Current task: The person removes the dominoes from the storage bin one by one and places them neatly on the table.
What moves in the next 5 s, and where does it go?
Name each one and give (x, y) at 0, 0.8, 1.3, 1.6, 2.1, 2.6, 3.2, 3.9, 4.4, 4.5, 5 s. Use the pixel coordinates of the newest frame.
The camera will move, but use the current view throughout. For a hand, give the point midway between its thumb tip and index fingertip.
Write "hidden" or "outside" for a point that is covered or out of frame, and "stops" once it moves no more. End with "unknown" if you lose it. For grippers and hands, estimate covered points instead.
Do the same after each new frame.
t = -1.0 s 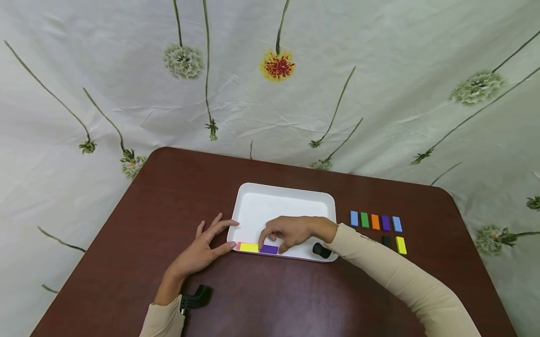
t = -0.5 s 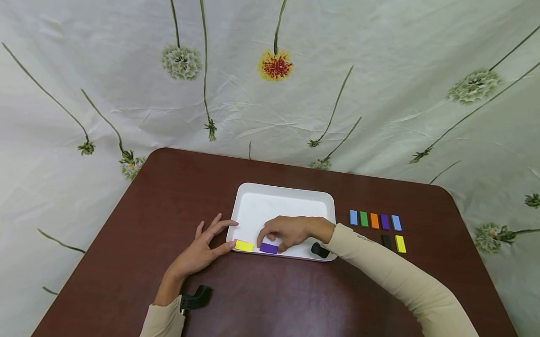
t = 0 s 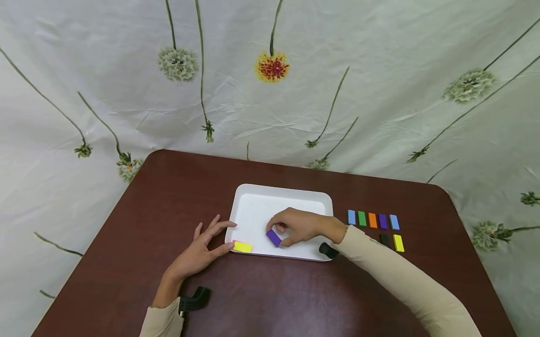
purple domino: (273, 238) (341, 221) (371, 236) (376, 240) stops
right hand: (264, 239) (328, 223) (358, 238) (363, 242) (364, 243) (356, 238) (299, 228) (248, 240) (232, 247) (232, 247) (236, 240)

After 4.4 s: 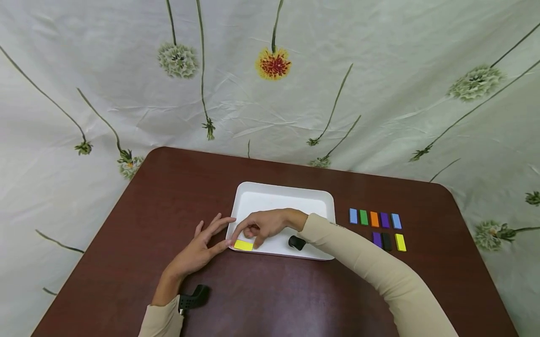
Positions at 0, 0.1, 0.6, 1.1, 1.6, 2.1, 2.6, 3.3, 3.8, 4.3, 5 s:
yellow domino: (244, 245) (244, 245) (247, 238) (286, 204) (354, 220) (367, 238) stops
pink domino: (233, 244) (233, 244) (233, 244) (233, 244) (233, 244) (233, 244) (233, 244) (233, 244) (233, 244) (246, 239) (351, 226)
right hand: (233, 245) (232, 245) (237, 239) (276, 205) (342, 222) (355, 239) (353, 237) (244, 234) (238, 236) (237, 242) (334, 225)

